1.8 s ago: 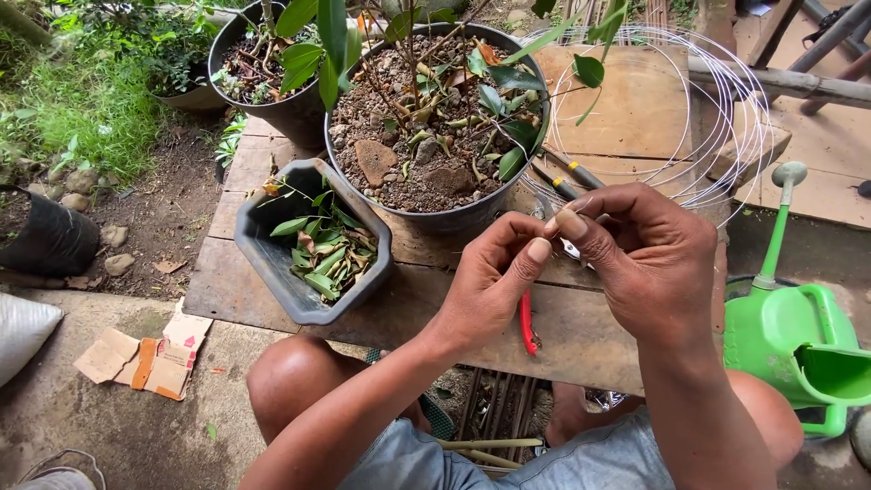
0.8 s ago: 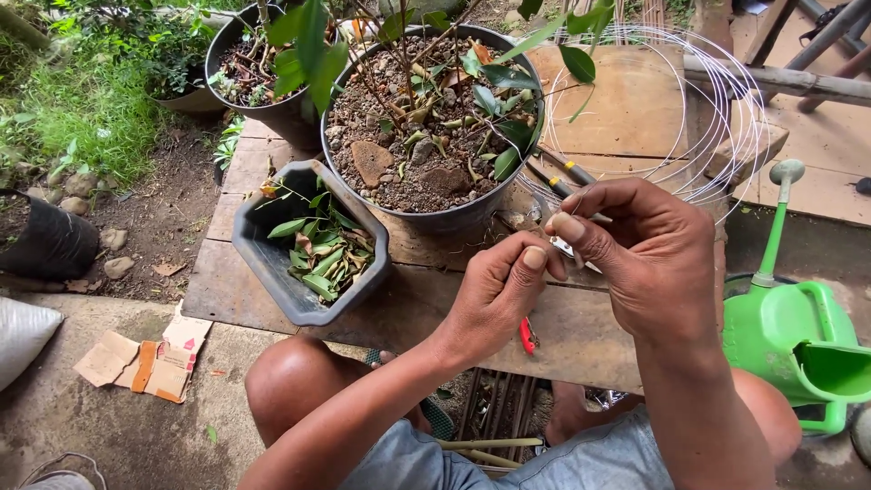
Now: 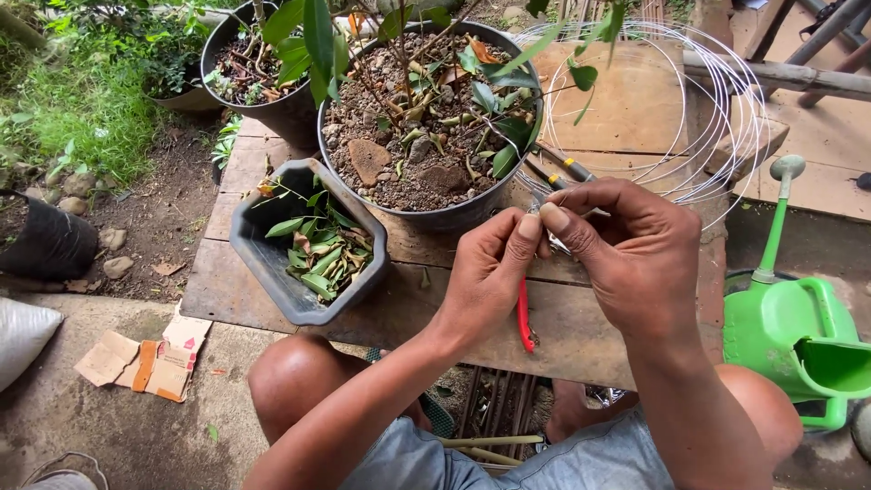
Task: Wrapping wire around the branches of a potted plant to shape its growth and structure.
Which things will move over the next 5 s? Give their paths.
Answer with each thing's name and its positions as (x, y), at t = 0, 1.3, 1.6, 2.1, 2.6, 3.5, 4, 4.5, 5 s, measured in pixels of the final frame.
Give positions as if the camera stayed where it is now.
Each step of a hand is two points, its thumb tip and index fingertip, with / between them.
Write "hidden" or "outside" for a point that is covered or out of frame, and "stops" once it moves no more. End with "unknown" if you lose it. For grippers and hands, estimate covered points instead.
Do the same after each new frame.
short piece of thin wire: (544, 212) (546, 219) (559, 216) (558, 216) (558, 208) (565, 199) (571, 195) (544, 215) (546, 212)
left hand: (533, 223)/(544, 257) (535, 234)/(551, 261) (543, 247)/(546, 284) (538, 248)/(560, 257) (545, 244)/(519, 286) (532, 237)/(544, 272) (529, 237)/(563, 272) (532, 241)/(541, 282) (538, 251)/(560, 289)
right hand: (544, 216)/(556, 203) (550, 228)/(557, 211) (558, 217)/(571, 205) (559, 219)/(568, 211) (560, 209)/(563, 216) (566, 199)/(571, 205) (574, 191)/(580, 192) (543, 228)/(548, 217) (543, 223)/(555, 220)

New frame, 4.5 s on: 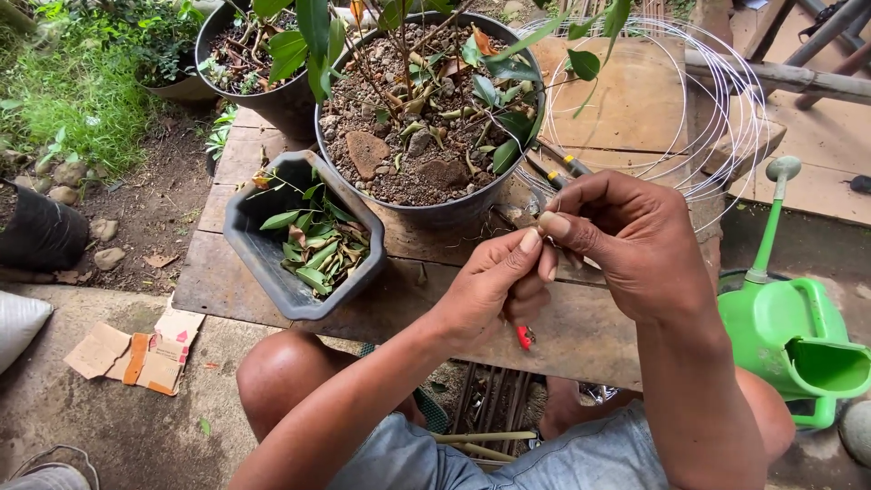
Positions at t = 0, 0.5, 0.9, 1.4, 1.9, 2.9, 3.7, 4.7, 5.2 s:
short piece of thin wire: (548, 211) (550, 208) (577, 195) (553, 194) (571, 194) (580, 193) (569, 174) (555, 194) (550, 193)
left hand: (536, 237)/(544, 278) (542, 247)/(563, 286) (523, 225)/(579, 252) (534, 226)/(515, 281) (542, 232)/(518, 287) (550, 247)/(544, 289) (550, 258)/(551, 300) (519, 238)/(527, 270) (522, 238)/(528, 272)
right hand: (546, 224)/(552, 213) (548, 219)/(559, 216) (565, 209)/(580, 200) (539, 209)/(555, 200) (567, 202)/(564, 207) (574, 204)/(574, 211) (562, 189)/(566, 197) (538, 223)/(541, 210) (532, 219)/(539, 211)

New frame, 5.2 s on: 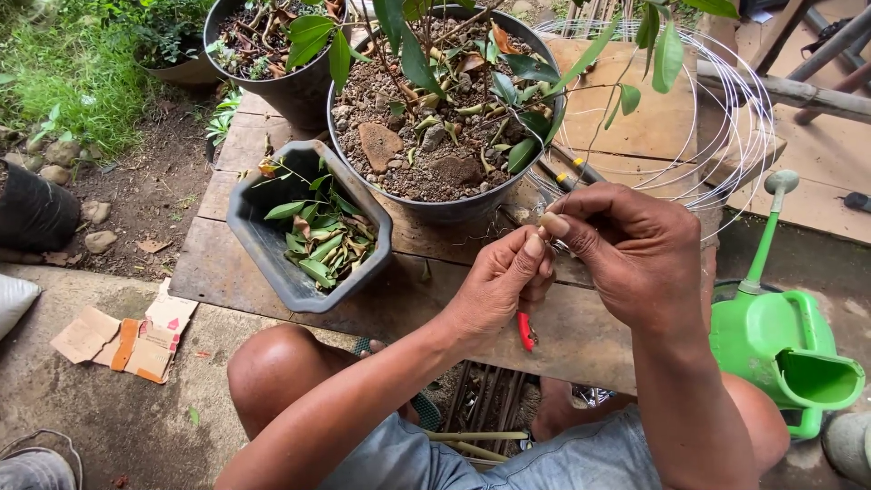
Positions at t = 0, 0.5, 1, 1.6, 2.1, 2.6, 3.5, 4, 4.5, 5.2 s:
short piece of thin wire: (569, 195) (603, 187) (571, 201) (566, 207) (589, 210) (564, 224) (594, 228) (540, 229) (599, 203) (615, 192)
left hand: (538, 239)/(541, 274) (552, 254)/(567, 273) (538, 241)/(543, 280) (544, 257)/(560, 297) (559, 281)/(579, 287) (542, 249)/(539, 286) (558, 289)/(551, 337) (529, 246)/(558, 277) (550, 259)/(537, 296) (561, 262)/(549, 312)
right hand: (549, 220)/(557, 212) (591, 195)/(594, 189) (555, 213)/(566, 205) (563, 218)/(571, 209) (576, 223)/(592, 200) (549, 229)/(551, 225) (579, 236)/(560, 239) (544, 239)/(532, 234) (601, 205)/(604, 211) (621, 177)/(636, 170)

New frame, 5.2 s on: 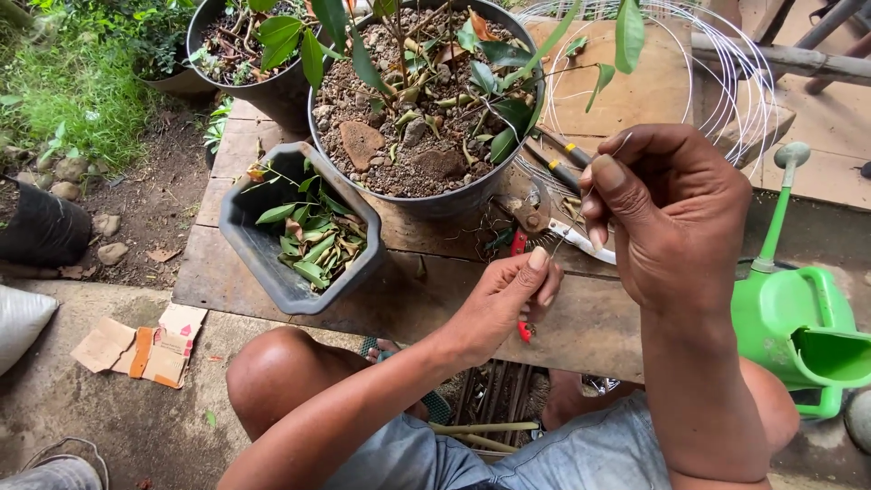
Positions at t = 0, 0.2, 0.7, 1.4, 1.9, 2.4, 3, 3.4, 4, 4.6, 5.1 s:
short piece of thin wire: (593, 177) (588, 187) (573, 181) (534, 203) (564, 215) (563, 214) (563, 212) (527, 218) (559, 214) (552, 210) (549, 213)
left hand: (544, 251)/(537, 303) (552, 259)/(539, 306) (543, 239)/(576, 256) (532, 233)/(549, 241) (547, 261)/(572, 249) (535, 250)/(560, 278) (542, 246)/(565, 274) (518, 228)/(541, 258) (547, 269)/(575, 281) (528, 258)/(551, 308) (523, 267)/(530, 311)
right hand: (596, 162)/(612, 153) (591, 162)/(615, 154) (573, 165)/(598, 157) (536, 195)/(547, 186) (570, 211)/(567, 212) (567, 192)/(564, 210) (565, 181)/(584, 228) (529, 206)/(529, 211) (565, 173)/(567, 192) (562, 179)/(564, 174) (545, 201)/(548, 208)

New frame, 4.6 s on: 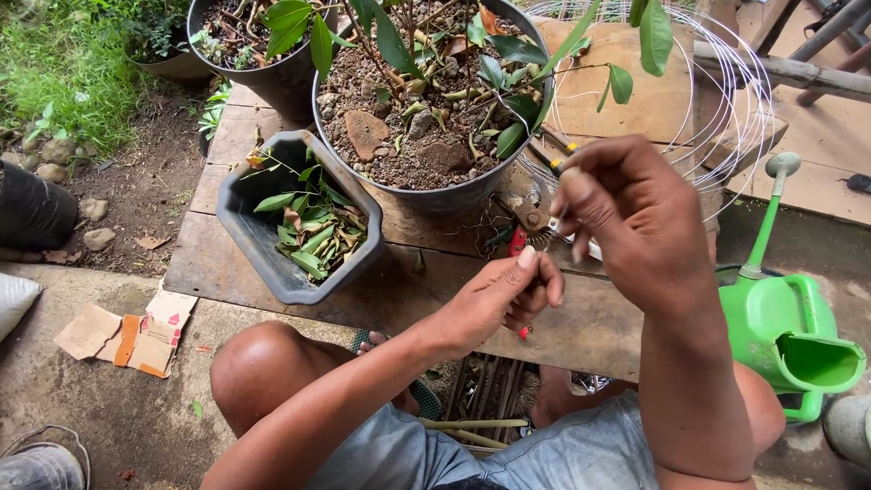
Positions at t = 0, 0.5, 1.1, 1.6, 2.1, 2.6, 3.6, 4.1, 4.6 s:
short piece of thin wire: (561, 207) (558, 209) (573, 195) (574, 189) (572, 183) (539, 207) (548, 197) (498, 204) (442, 186)
left hand: (534, 254)/(554, 305) (530, 262)/(533, 307) (524, 263)/(532, 309) (496, 249)/(569, 309) (498, 222)/(554, 275) (516, 251)/(530, 291) (522, 247)/(559, 266) (490, 245)/(513, 268) (428, 159)/(429, 146)
right hand: (573, 176)/(575, 171) (556, 197)/(558, 204) (571, 192)/(577, 201) (569, 188)/(573, 191) (570, 176)/(577, 181) (541, 210)/(543, 204) (552, 198)/(555, 192) (508, 201)/(508, 189) (446, 185)/(449, 171)

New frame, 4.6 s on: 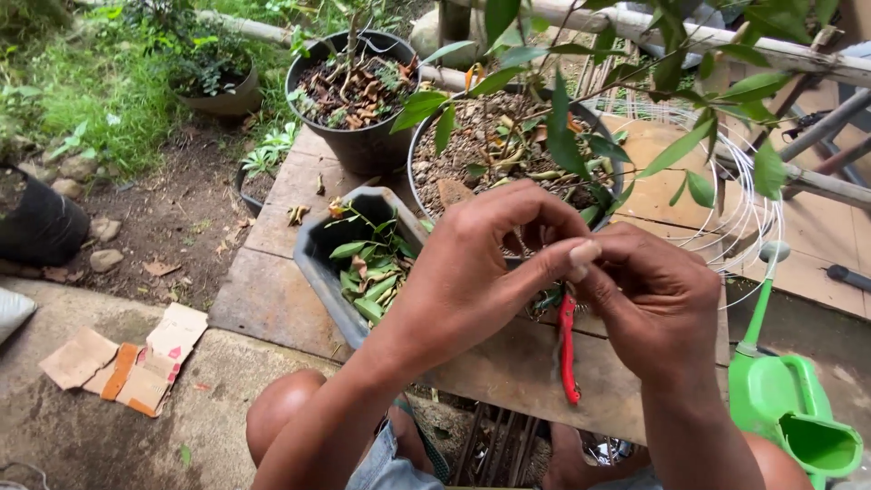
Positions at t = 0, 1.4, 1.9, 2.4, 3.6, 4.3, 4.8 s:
short piece of thin wire: (578, 265) (553, 205) (522, 169) (511, 142) (498, 149) (501, 141) (504, 142)
left hand: (592, 247)/(584, 234) (504, 143)/(484, 133) (479, 144)/(464, 151) (477, 151)/(469, 153) (467, 159)/(462, 157) (475, 181)/(449, 122) (485, 178)/(467, 116)
right hand: (567, 262)/(569, 250) (542, 201)/(537, 192) (515, 171)/(522, 165) (514, 144)/(514, 145) (504, 144)/(513, 148) (504, 144)/(496, 129) (502, 141)/(495, 128)

